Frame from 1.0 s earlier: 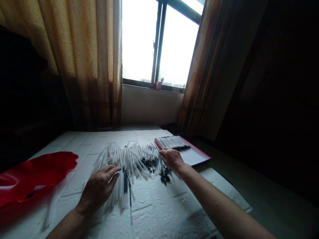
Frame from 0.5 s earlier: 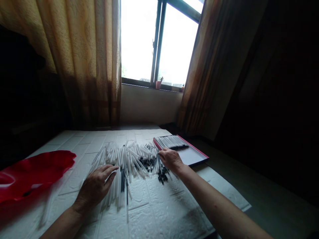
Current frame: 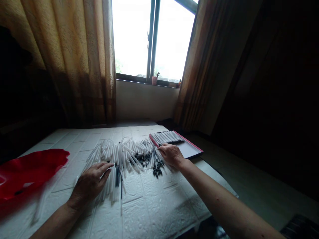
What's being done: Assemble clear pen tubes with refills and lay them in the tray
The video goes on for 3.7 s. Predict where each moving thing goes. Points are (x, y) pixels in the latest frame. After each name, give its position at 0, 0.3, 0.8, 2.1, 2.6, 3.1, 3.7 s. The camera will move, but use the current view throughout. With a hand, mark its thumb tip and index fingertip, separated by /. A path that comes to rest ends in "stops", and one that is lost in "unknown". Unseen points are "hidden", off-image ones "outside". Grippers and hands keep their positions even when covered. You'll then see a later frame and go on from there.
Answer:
clear pen tube: hidden hidden hidden hidden (144, 146) (146, 148) (134, 161)
right hand: (159, 153)/(160, 151) (164, 153)/(164, 150) (164, 152)/(165, 152) (159, 157)/(157, 158) (144, 150)/(145, 146) (151, 149)/(152, 148) (147, 161)/(145, 169)

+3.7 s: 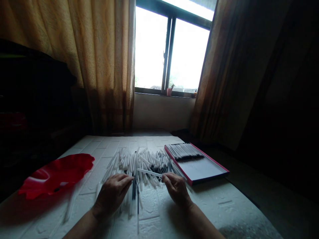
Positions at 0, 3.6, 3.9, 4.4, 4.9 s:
clear pen tube: (151, 173) (142, 179) (137, 174) (138, 175) (139, 178)
small black pen end plug: hidden hidden hidden (172, 181) (161, 173)
right hand: (164, 174)/(161, 183) (151, 179)/(148, 166) (170, 165)/(166, 166) (177, 182)/(173, 185) (166, 176)/(163, 177)

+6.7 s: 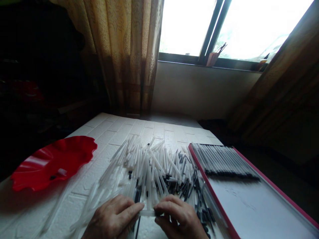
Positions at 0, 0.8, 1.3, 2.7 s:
right hand: (159, 218)/(153, 211) (161, 213)/(159, 214) (159, 218)/(156, 208) (159, 217)/(158, 218)

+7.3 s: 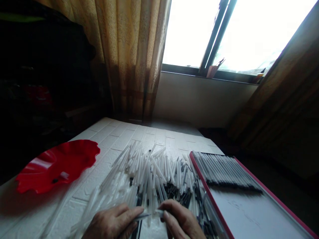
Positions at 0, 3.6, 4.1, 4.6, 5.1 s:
right hand: (162, 211)/(157, 216) (201, 158)/(200, 156) (162, 175)/(160, 177) (152, 174)/(145, 169) (143, 175)/(142, 178)

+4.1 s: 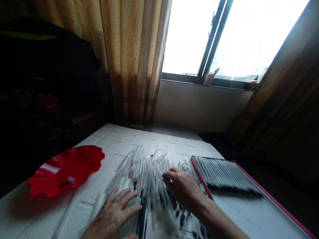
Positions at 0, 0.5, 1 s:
left hand: (137, 233)/(141, 210) (126, 209)/(133, 200) (123, 205)/(131, 197)
right hand: (165, 179)/(163, 181) (155, 178)/(148, 173) (147, 179)/(146, 182)

